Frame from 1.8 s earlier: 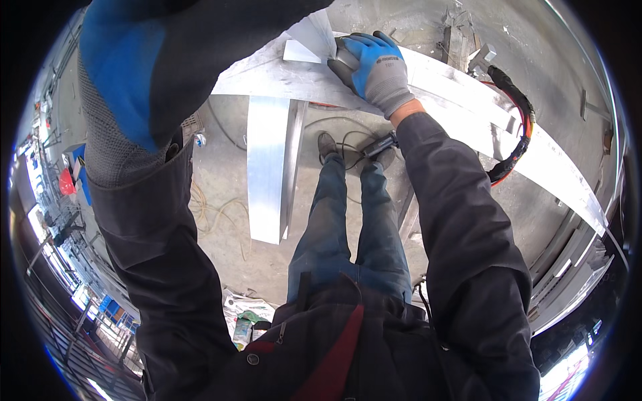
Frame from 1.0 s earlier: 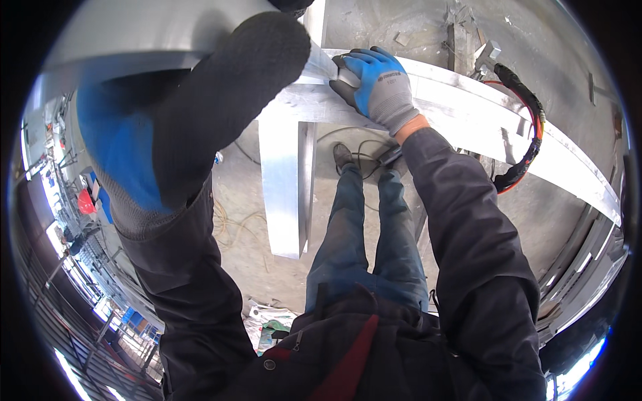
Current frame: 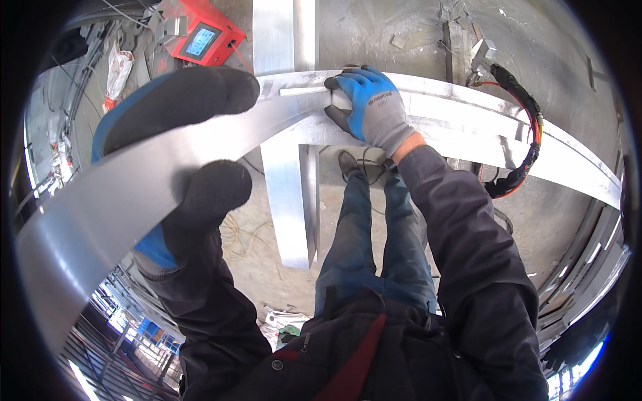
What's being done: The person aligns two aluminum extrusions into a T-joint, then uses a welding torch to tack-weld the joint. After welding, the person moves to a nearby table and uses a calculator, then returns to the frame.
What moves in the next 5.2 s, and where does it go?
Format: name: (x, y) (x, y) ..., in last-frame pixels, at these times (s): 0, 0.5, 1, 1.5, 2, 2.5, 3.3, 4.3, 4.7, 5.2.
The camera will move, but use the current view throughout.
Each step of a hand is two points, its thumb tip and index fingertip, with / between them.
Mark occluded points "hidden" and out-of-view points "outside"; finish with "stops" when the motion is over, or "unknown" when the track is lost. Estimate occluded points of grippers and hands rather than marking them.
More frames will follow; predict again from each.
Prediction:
square aluminum tube: (171, 160) (199, 155) (244, 129) (268, 104) (271, 96) (273, 102) (271, 97) (234, 146) (204, 106) (279, 77)
left hand: (231, 177)/(207, 72) (239, 249)/(209, 96) (229, 228)/(183, 156) (245, 215)/(183, 176) (270, 207)/(220, 169) (269, 217)/(211, 180) (235, 185)/(197, 184) (171, 244)/(202, 102) (151, 173)/(142, 103) (115, 131)/(116, 104)
right hand: (328, 106)/(330, 81) (339, 106)/(332, 82) (336, 108)/(335, 84) (335, 106)/(333, 86) (332, 105)/(331, 90) (334, 103)/(331, 89) (343, 104)/(337, 76) (331, 103)/(330, 83) (337, 102)/(331, 80) (332, 99)/(334, 79)

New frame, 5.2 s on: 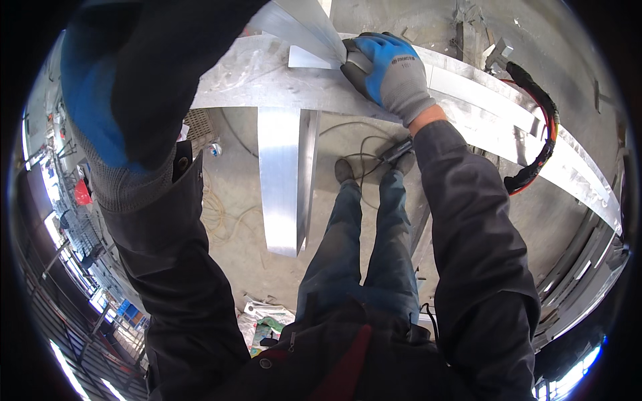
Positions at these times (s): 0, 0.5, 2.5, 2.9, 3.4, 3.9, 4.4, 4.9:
square aluminum tube: (296, 20) (146, 5) (228, 43) (228, 41) (225, 50) (216, 61) (226, 59) (289, 25)
left hand: (100, 54)/(109, 29) (93, 80)/(114, 41) (67, 192)/outside (77, 197)/outside (81, 198)/outside (71, 152)/(109, 13) (88, 130)/(110, 38) (171, 88)/(156, 43)
right hand: (346, 62)/(351, 43) (348, 63)/(349, 44) (365, 62)/(361, 46) (344, 69)/(348, 47) (342, 70)/(347, 47) (366, 66)/(360, 43) (375, 65)/(364, 38) (345, 71)/(351, 46)

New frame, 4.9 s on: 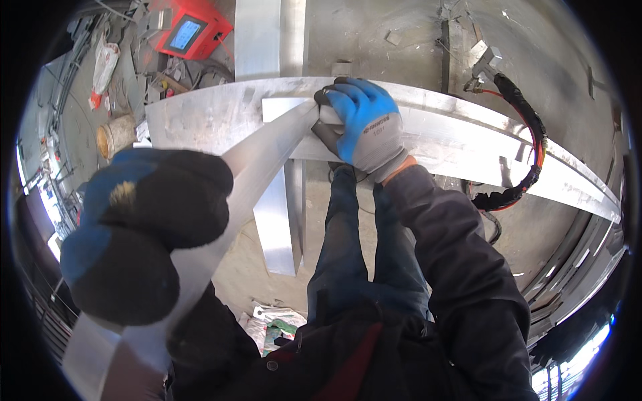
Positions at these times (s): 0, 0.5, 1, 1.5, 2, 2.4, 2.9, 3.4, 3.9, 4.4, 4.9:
square aluminum tube: (236, 200) (247, 158) (245, 147) (246, 144) (249, 157) (258, 158) (251, 158) (248, 154) (246, 179) (190, 223) (164, 164)
left hand: (188, 326)/(144, 262) (223, 309)/(179, 273) (233, 317)/(192, 289) (184, 288)/(187, 291) (231, 339)/(195, 302) (140, 267)/(206, 269) (212, 309)/(185, 278) (215, 300)/(187, 272) (136, 297)/(176, 264) (125, 302)/(130, 191) (92, 287)/(104, 124)
right hand: (319, 122)/(322, 94) (319, 121)/(320, 97) (319, 121)/(320, 96) (324, 122)/(320, 96) (332, 121)/(323, 87) (334, 121)/(324, 92) (320, 121)/(321, 96) (323, 120)/(323, 94) (328, 121)/(324, 93) (328, 113)/(323, 90) (329, 110)/(323, 85)

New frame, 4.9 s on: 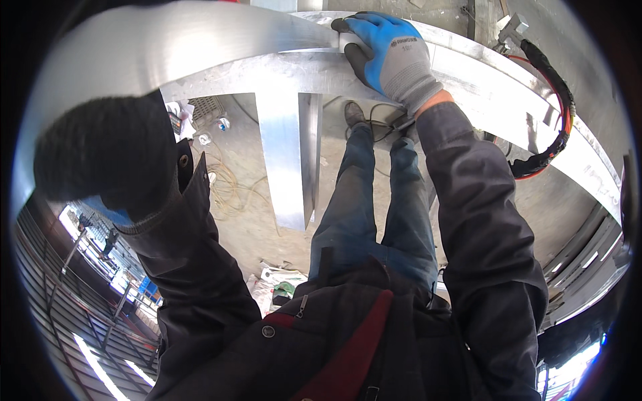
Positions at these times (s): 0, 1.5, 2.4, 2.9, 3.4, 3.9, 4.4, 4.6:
square aluminum tube: (160, 55) (255, 36) (100, 64) (94, 67) (83, 83) (48, 156) (95, 125) (209, 14)
left hand: (58, 195)/(107, 22) (83, 182)/(132, 37) (94, 107)/outside (199, 79)/outside (183, 67)/outside (152, 262)/outside (147, 159)/(166, 18) (109, 145)/(141, 85)

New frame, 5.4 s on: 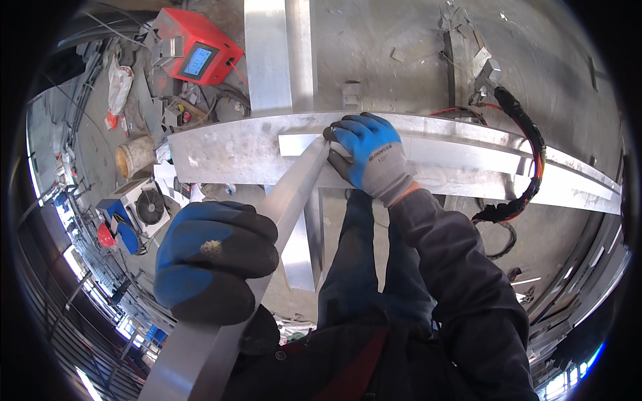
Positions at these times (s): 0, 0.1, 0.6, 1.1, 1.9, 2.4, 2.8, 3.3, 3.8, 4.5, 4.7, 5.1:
square aluminum tube: (281, 209) (281, 210) (278, 211) (276, 219) (229, 255) (236, 266) (226, 263) (202, 224) (209, 260) (200, 238) (203, 251) (232, 277)
left hand: (262, 310)/(240, 289) (260, 308)/(236, 290) (251, 318)/(233, 290) (253, 318)/(234, 286) (174, 335)/(169, 246) (230, 362)/(209, 215) (186, 332)/(180, 212) (169, 300)/(175, 196) (193, 336)/(180, 197) (150, 314)/(144, 227) (161, 322)/(162, 229) (222, 356)/(189, 231)
right hand: (334, 151)/(332, 132) (334, 151)/(332, 132) (333, 150)/(332, 133) (333, 149)/(332, 131) (329, 147)/(333, 123) (329, 146)/(332, 123) (331, 145)/(333, 122) (342, 152)/(333, 130) (336, 145)/(332, 123) (332, 146)/(332, 124) (341, 143)/(337, 116) (427, 111)/(432, 84)

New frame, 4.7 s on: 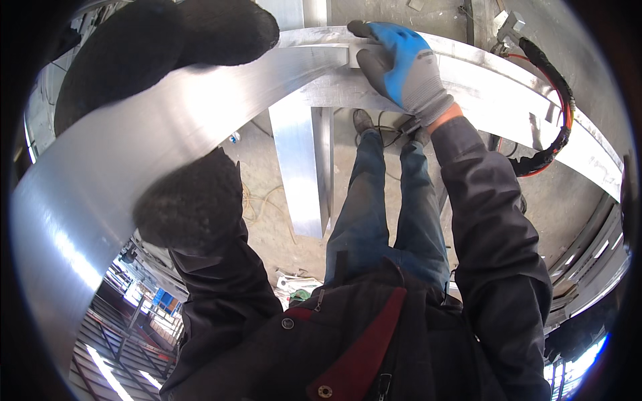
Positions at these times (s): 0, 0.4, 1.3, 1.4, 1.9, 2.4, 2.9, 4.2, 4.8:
square aluminum tube: (171, 120) (196, 117) (205, 142) (201, 150) (241, 126) (242, 121) (252, 117) (262, 113) (274, 91)
left hand: (107, 244)/(117, 69) (168, 292)/(147, 40) (85, 246)/(98, 71) (82, 260)/(86, 96) (147, 287)/(158, 135) (149, 274)/(165, 141) (164, 270)/(187, 142) (104, 234)/(141, 137) (117, 229)/(163, 144)
right hand: (361, 51)/(358, 25) (459, 23)/(461, 2) (378, 57)/(378, 23) (356, 66)/(356, 34) (345, 64)/(347, 41) (346, 64)/(348, 41) (346, 62)/(348, 41) (348, 64)/(346, 41) (441, 15)/outside

